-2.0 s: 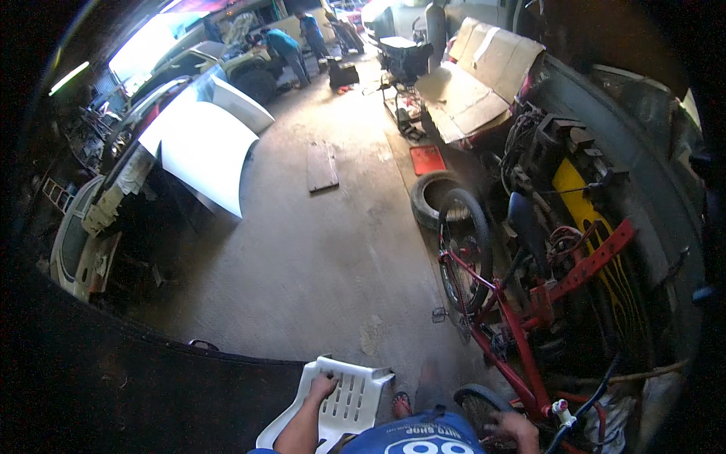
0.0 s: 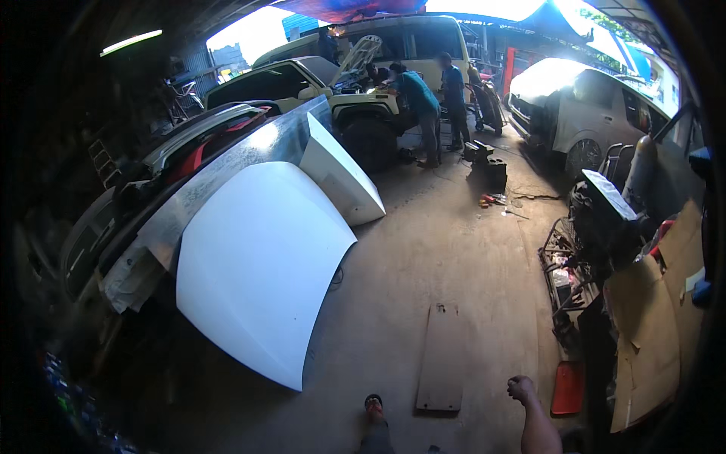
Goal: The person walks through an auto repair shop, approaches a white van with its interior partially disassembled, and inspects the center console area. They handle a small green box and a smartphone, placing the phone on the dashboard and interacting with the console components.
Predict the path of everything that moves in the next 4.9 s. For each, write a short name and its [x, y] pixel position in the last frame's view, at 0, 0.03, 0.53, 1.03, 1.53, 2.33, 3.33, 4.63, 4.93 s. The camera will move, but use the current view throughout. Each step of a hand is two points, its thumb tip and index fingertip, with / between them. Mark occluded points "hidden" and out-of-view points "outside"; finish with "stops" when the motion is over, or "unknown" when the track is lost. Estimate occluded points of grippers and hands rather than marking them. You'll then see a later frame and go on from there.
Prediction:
left hand: outside [338, 451]/outside [321, 333]/[319, 338] [344, 292]/[341, 303] [365, 232]/[362, 239] [388, 175]/[387, 180] [382, 119]/[380, 120] [371, 96]/[369, 97] [371, 96]/[369, 97]
right hand: [508, 382]/[506, 385] [506, 380]/[504, 384] [451, 400]/[451, 405] [452, 260]/[452, 264] [449, 245]/[450, 252] [466, 171]/[465, 174] [436, 153]/[436, 157] [419, 137]/[421, 141] [419, 146]/[420, 151]

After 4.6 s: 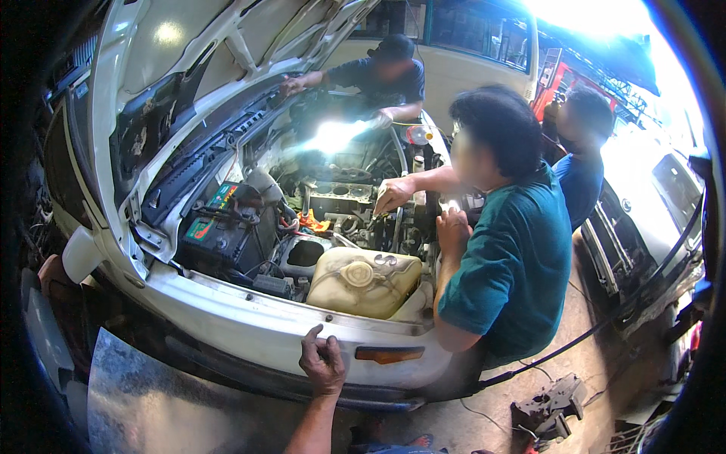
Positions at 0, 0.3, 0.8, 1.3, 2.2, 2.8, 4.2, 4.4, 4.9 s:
right hand: [472, 453]/[471, 453] outside outside outside outside outside outside outside outside

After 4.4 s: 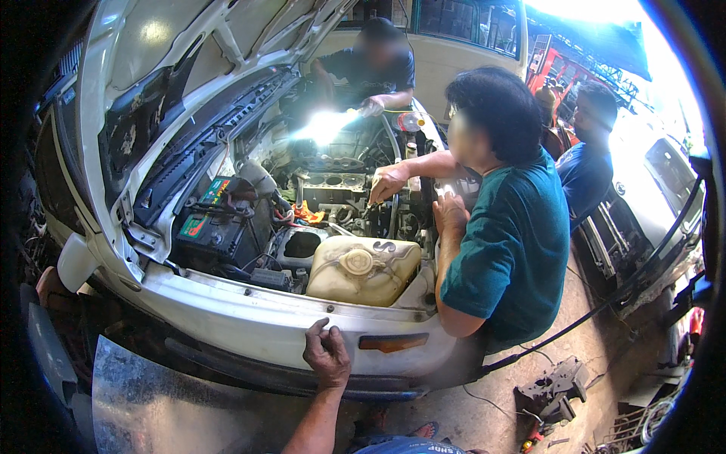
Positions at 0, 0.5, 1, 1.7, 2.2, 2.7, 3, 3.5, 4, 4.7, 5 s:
left hand: [334, 327]/[326, 322] [334, 327]/[326, 321] [410, 371]/[406, 350] [485, 440]/[486, 430] [468, 438]/[463, 434] [589, 420]/[587, 415] [571, 443]/[568, 439] [582, 446]/[580, 441] [587, 428]/[583, 427] [624, 384]/[621, 383] [625, 379]/[623, 378]
right hand: [468, 450]/[467, 453] outside outside outside outside outside outside unknown

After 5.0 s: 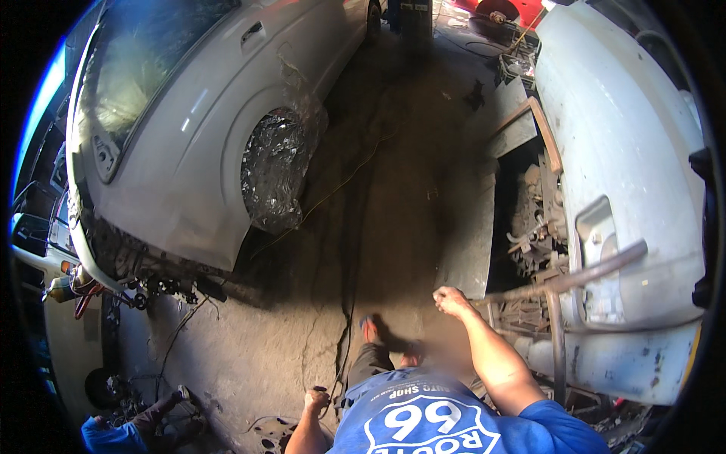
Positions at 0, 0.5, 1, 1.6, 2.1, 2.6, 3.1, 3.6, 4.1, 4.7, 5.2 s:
left hand: [328, 394]/[327, 390] [321, 280]/[319, 280] [348, 142]/[345, 143] [373, 110]/[370, 114] [408, 52]/[406, 53] [423, 58]/[419, 61] [443, 21]/[441, 23] [438, 28]/[436, 31] [422, 10]/[421, 11] [416, 8]/[415, 10] outside
right hand: [435, 299]/[434, 302] [467, 282]/[469, 282] [456, 199]/[456, 201] [466, 129]/[467, 130] [472, 97]/[474, 102] [492, 53]/[493, 57] [489, 53]/[490, 57] [483, 15]/[483, 16] [456, 1]/[457, 3] outside outside/[432, 0]

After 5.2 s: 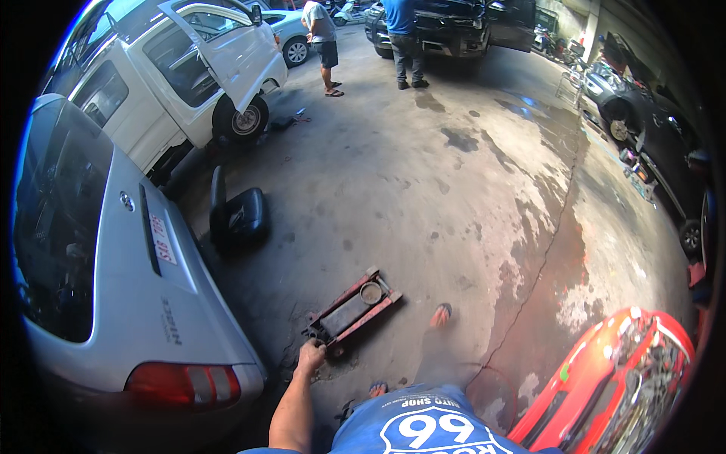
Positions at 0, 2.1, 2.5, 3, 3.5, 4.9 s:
white van door: [240, 59] [240, 59] [240, 59] [249, 44] [260, 51] [255, 45]
left hand: [323, 350]/[322, 348] [252, 153]/[251, 157] [233, 125]/[232, 127] [226, 96]/[228, 97] [229, 91]/[235, 94] [212, 98]/[216, 99]
right hand: [462, 420]/[462, 421] [286, 107]/[288, 111] [258, 124]/[260, 126] [253, 129]/[256, 130] [259, 128]/[264, 128] [255, 141]/[259, 143]

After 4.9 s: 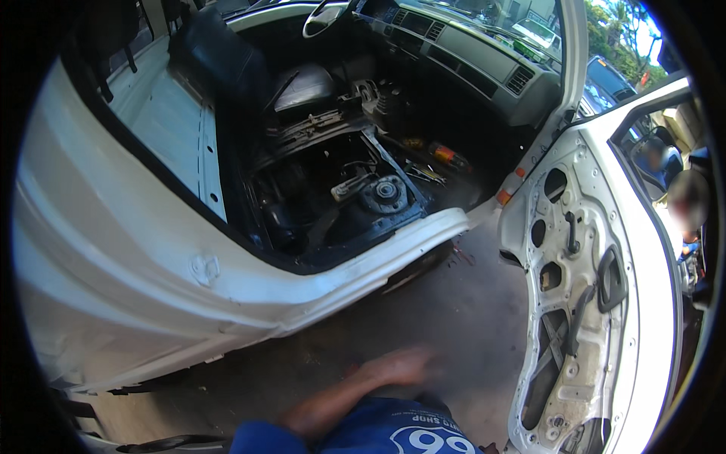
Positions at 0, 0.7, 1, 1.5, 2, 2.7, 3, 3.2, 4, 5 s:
left hand: [443, 376]/[444, 360] [343, 251]/[331, 246] [301, 219]/[288, 218] [298, 185]/[286, 175] [349, 189]/[342, 176] [354, 204]/[344, 194] [354, 236]/[342, 226] [354, 233]/[341, 226] [357, 229]/[346, 228] [351, 245]/[340, 241]
right hand: [469, 429]/[472, 427] [415, 187]/[418, 178] [390, 181]/[396, 170] stops

